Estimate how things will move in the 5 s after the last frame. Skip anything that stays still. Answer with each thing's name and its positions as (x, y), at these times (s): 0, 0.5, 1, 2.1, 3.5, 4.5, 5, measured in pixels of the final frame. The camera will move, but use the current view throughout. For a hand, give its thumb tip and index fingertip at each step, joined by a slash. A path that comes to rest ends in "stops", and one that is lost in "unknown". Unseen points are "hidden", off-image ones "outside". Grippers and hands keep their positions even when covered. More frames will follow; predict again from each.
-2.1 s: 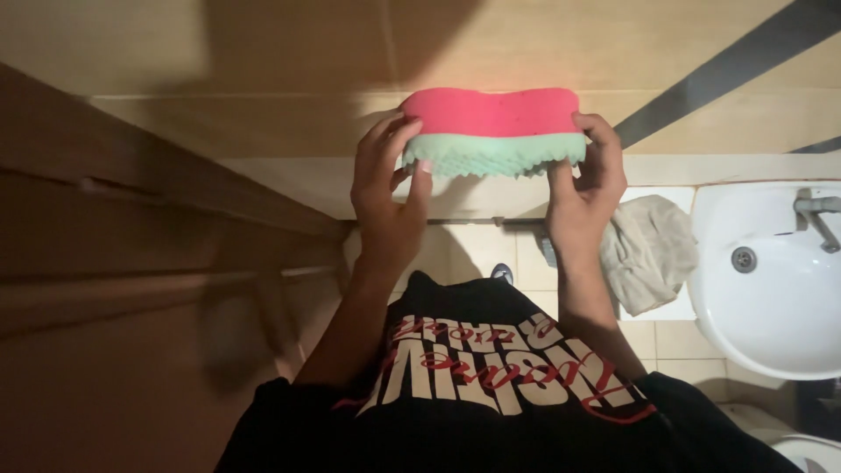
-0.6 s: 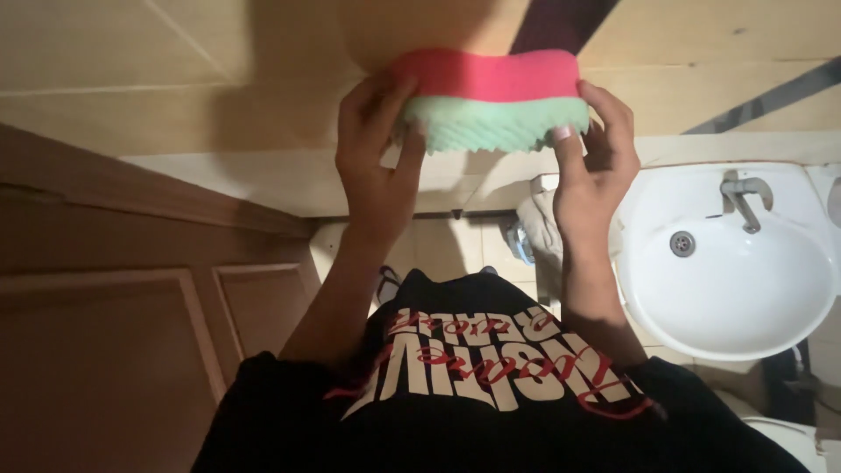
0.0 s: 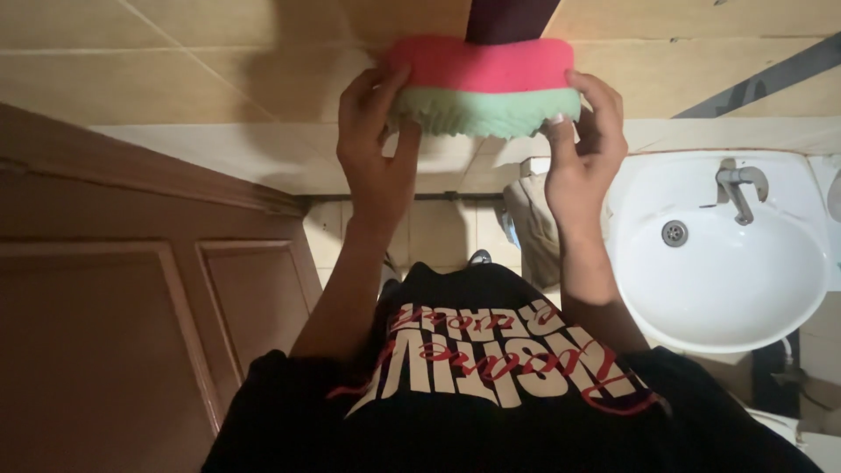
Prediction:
pink and green sponge: (482, 88) (472, 114) (478, 110) (536, 60) (529, 118) (542, 53) (436, 51)
left hand: (410, 119)/(404, 69) (418, 135)/(411, 100) (422, 136)/(402, 96) (443, 93)/(428, 41) (474, 143)/(480, 109) (462, 88)/(456, 46) (383, 115)/(344, 62)
right hand: (554, 115)/(567, 77) (536, 138)/(544, 106) (541, 137)/(555, 103) (598, 94)/(643, 51) (577, 143)/(581, 108) (610, 86)/(640, 47) (511, 84)/(525, 44)

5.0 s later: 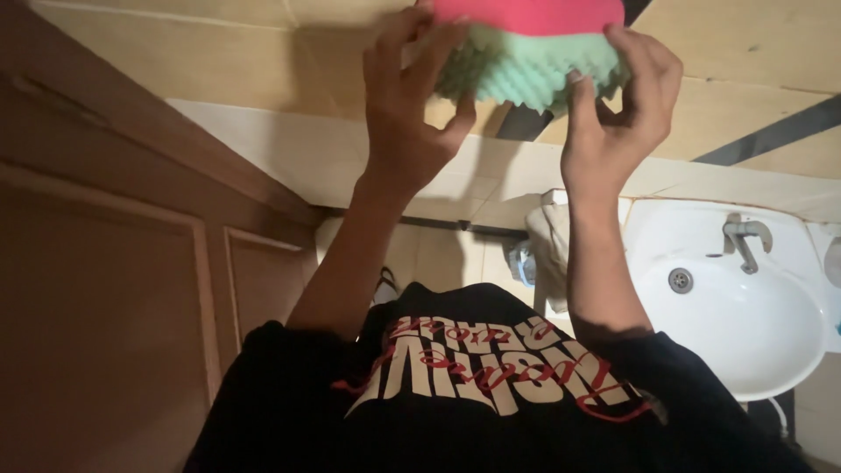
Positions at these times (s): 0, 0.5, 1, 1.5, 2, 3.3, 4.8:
pink and green sponge: (528, 38) (506, 29) (512, 41) (501, 78) (520, 35) (572, 73) (607, 53)
left hand: (467, 92)/(460, 30) (462, 80)/(455, 14) (465, 91)/(465, 34) (463, 118)/(463, 63) (475, 85)/(470, 30) (514, 111)/(539, 60) (536, 89)/(564, 33)
right hand: (582, 78)/(604, 40) (526, 92)/(597, 15) (532, 115)/(551, 40) (519, 126)/(531, 83) (536, 101)/(556, 39) (589, 127)/(610, 81) (616, 107)/(653, 50)

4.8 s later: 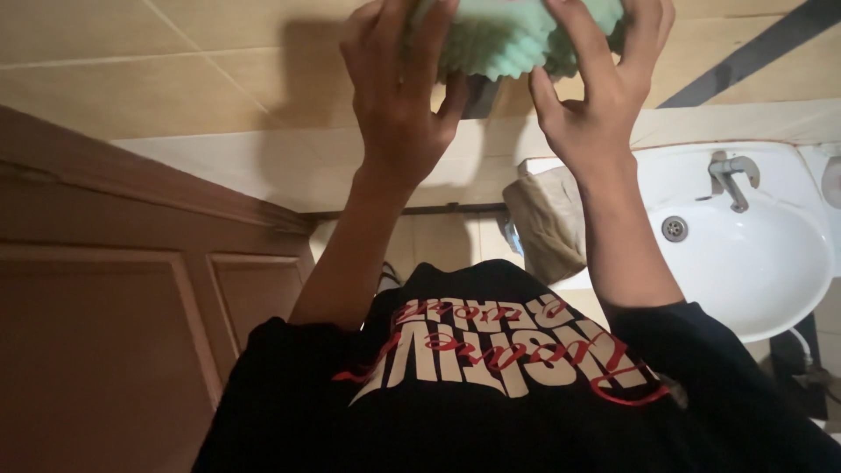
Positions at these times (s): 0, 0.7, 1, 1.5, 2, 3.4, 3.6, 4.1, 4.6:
pink and green sponge: (510, 18) (590, 26) (563, 26) (456, 33) (432, 52) (431, 26) (435, 7) (399, 9) (315, 22)
left hand: (451, 69)/(449, 8) (521, 72)/(546, 10) (493, 71)/(516, 13) (408, 83)/(393, 25) (395, 97)/(366, 55) (402, 77)/(365, 35) (399, 68)/(363, 14) (367, 67)/(327, 17) (285, 82)/(236, 34)
right hand: (539, 72)/(554, 6) (598, 77)/(636, 13) (576, 78)/(607, 14) (487, 83)/(486, 22) (458, 94)/(453, 47) (464, 81)/(467, 25) (464, 60)/(474, 3) (428, 62)/(434, 4) (347, 67)/(336, 16)

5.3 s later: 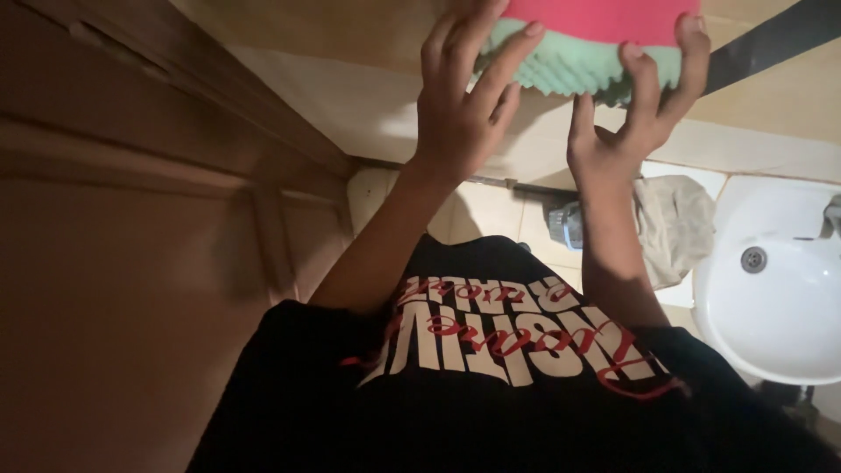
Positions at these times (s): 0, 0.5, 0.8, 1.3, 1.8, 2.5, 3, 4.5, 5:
pink and green sponge: (589, 37) (538, 59) (515, 83) (482, 113) (489, 130) (621, 192) (731, 259) (713, 223) (575, 164)
left hand: (515, 71)/(532, 33) (494, 104)/(496, 56) (471, 117)/(446, 64) (426, 130)/(417, 96) (428, 152)/(421, 112) (556, 231)/(547, 170) (657, 281)/(664, 225) (638, 245)/(648, 194) (518, 206)/(503, 159)
right hand: (585, 92)/(623, 53) (535, 109)/(579, 62) (554, 116)/(590, 89) (537, 147)/(557, 121) (540, 176)/(570, 141) (654, 249)/(703, 202) (738, 320)/(807, 282) (728, 285)/(796, 246) (613, 217)/(653, 163)

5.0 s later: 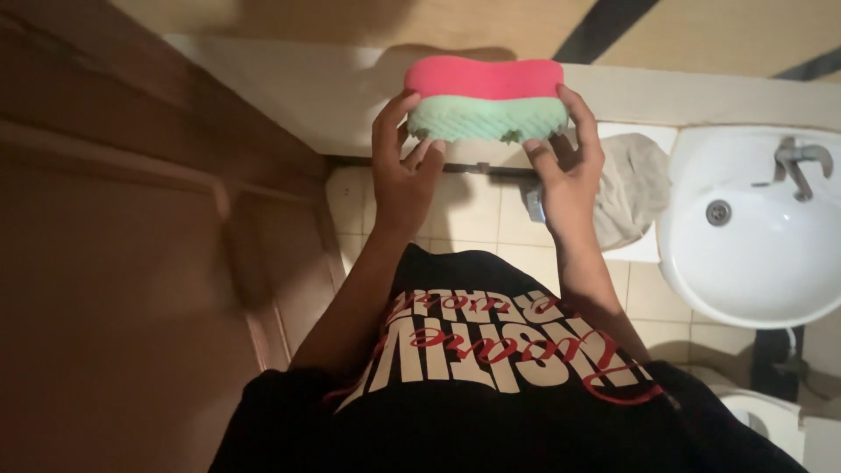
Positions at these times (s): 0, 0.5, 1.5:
pink and green sponge: (485, 99) (404, 50) (498, 24)
left hand: (439, 147)/(416, 100) (365, 99)/(333, 50) (457, 66)/(428, 13)
right hand: (530, 149)/(558, 89) (454, 98)/(474, 39) (553, 73)/(575, 25)

